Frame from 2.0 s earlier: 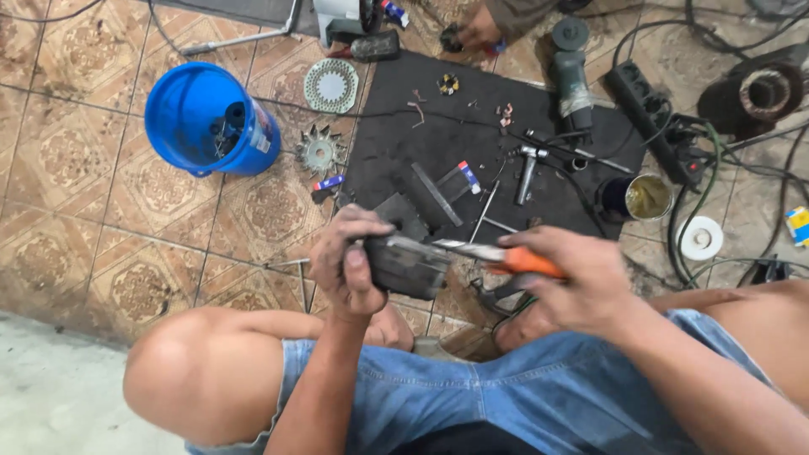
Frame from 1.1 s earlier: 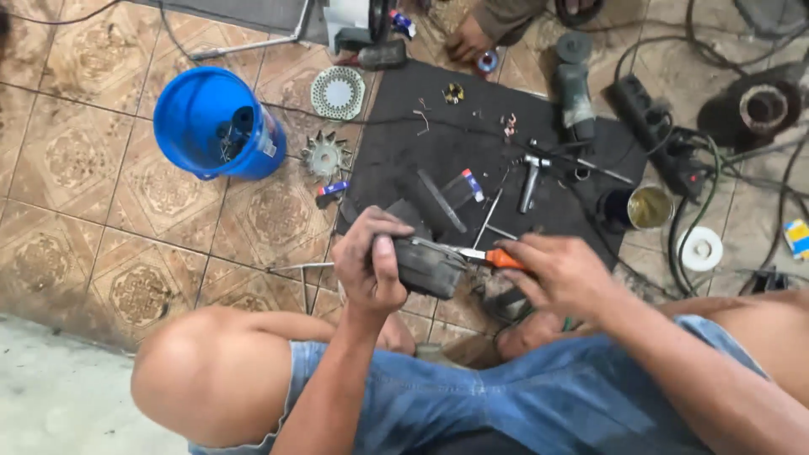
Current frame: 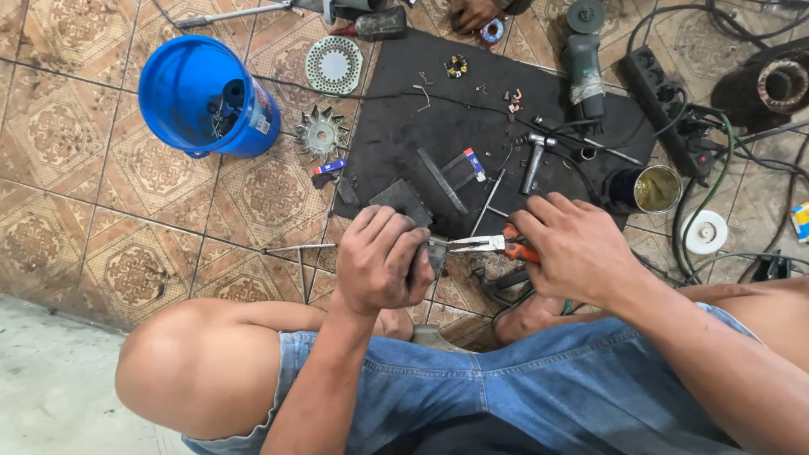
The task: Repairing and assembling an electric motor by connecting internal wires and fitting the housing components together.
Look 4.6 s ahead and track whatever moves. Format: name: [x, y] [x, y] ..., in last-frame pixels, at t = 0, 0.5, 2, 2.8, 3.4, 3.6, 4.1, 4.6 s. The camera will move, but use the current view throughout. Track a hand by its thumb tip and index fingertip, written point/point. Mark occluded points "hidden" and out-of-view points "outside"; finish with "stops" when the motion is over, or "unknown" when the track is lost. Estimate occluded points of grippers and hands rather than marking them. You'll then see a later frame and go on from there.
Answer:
dark round motor housing: [426, 255] [423, 243] [423, 233] [431, 231] [416, 232] [418, 233] [423, 234] [429, 237]
orange-handled needle-nose pliers: [501, 243] [495, 231] [506, 216] [494, 222] [519, 232] [516, 231] [515, 233] [516, 226]
left hand: [427, 247]/[427, 233] [423, 233]/[424, 222] [374, 192]/[407, 198] [388, 189]/[411, 191] [378, 195]/[405, 199] [382, 196]/[409, 198] [387, 200]/[412, 199] [392, 218]/[413, 205]
right hand: [532, 263]/[522, 225] [521, 243]/[526, 222] [511, 246]/[519, 214] [519, 243]/[517, 224] [547, 261]/[539, 230] [543, 262]/[532, 228] [536, 255]/[532, 224] [525, 225]/[532, 216]

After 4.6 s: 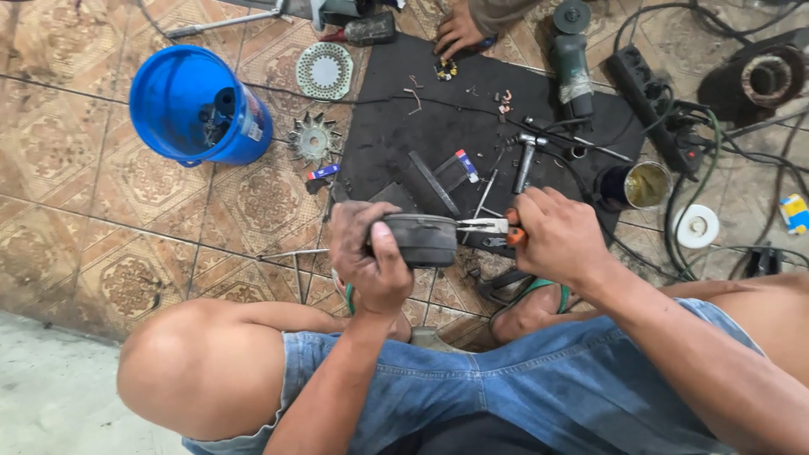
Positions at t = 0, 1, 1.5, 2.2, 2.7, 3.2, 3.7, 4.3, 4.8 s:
dark round motor housing: [417, 240] [413, 254] [411, 258] [422, 260] [425, 259] [430, 247] [410, 226] [445, 231] [475, 286]
orange-handled needle-nose pliers: [504, 226] [526, 220] [489, 257] [522, 243] [515, 243] [508, 234] [553, 215] [567, 224] [552, 228]
left hand: [379, 223]/[400, 209] [387, 240]/[404, 218] [366, 267]/[392, 209] [426, 272]/[421, 230] [431, 259]/[419, 239] [428, 248]/[422, 233] [356, 182]/[376, 189] [400, 200]/[422, 207] [446, 238]/[492, 240]
right hand: [513, 225]/[519, 216] [539, 238]/[533, 214] [512, 274]/[503, 238] [556, 259]/[556, 222] [556, 250]/[553, 221] [534, 234]/[543, 220] [568, 233]/[576, 218] [459, 262]/[471, 227] [502, 217]/[493, 182]

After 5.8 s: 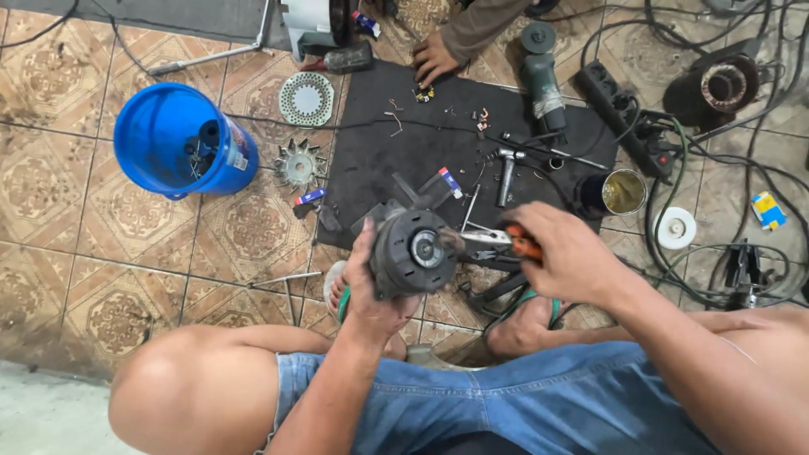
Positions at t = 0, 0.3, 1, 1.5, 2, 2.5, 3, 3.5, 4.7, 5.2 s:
dark round motor housing: [415, 253] [419, 257] [432, 264] [434, 257] [452, 286] [450, 273] [431, 245] [628, 215] [510, 226] [421, 226]
orange-handled needle-nose pliers: [508, 239] [550, 225] [501, 257] [490, 260] [508, 278] [505, 253] [541, 217] [571, 211] stops
left hand: [369, 220]/[409, 210] [371, 218]/[420, 214] [401, 215]/[441, 221] [411, 232]/[431, 206] [436, 237]/[454, 243] [424, 232]/[444, 238] [396, 214]/[423, 212] [604, 167]/[649, 176] [479, 197]/[506, 197] [382, 213]/[419, 197]
right hand: [532, 259]/[514, 226] [559, 240]/[547, 203] [509, 251]/[500, 232] [496, 276]/[494, 254] [514, 257]/[508, 244] [515, 246]/[513, 229] [542, 240]/[554, 202] outside [625, 272]/[633, 257] [582, 123]/[579, 105]

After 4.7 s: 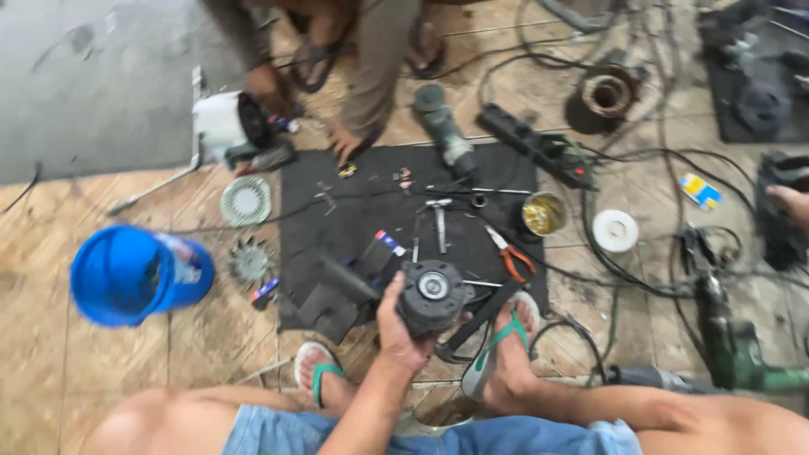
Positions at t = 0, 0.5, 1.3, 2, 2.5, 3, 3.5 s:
dark round motor housing: [432, 294] [352, 311] [287, 331] [247, 343] [201, 374] [206, 370] [212, 366]
oil bottle with red nozzle: [269, 158] [269, 158] [294, 177] [236, 217] [146, 326] [138, 335] [203, 275]
left hand: [397, 274]/[425, 268] [313, 306]/[348, 283] [260, 344]/[275, 311] [219, 370]/[233, 341] [172, 403]/[182, 360] [176, 400]/[185, 357] [180, 397]/[194, 350]
right hand: [567, 310]/[573, 292] [469, 194]/[465, 178] [307, 182]/[311, 157] [262, 217]/[231, 198] [173, 291]/[121, 295] [151, 296]/[120, 303] [237, 262]/[191, 248]

